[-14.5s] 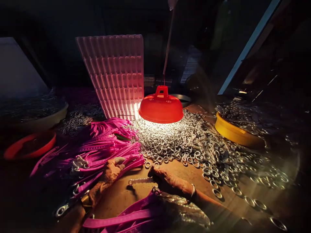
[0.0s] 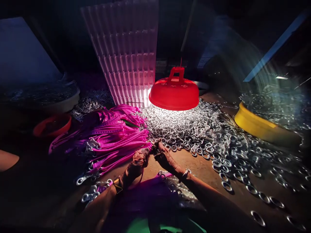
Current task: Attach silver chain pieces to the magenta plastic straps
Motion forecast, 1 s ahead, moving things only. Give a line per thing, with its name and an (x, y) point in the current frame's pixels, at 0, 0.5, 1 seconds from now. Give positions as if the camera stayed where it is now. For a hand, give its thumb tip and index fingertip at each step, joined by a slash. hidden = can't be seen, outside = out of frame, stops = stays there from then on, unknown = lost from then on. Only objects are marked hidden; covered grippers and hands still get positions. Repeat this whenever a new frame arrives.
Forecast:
magenta plastic strap: hidden (140, 175) (156, 194)
silver chain piece: (155, 146) (153, 151) (163, 186)
right hand: (155, 151)/(152, 148) (152, 151)/(151, 150) (161, 212)/(159, 189)

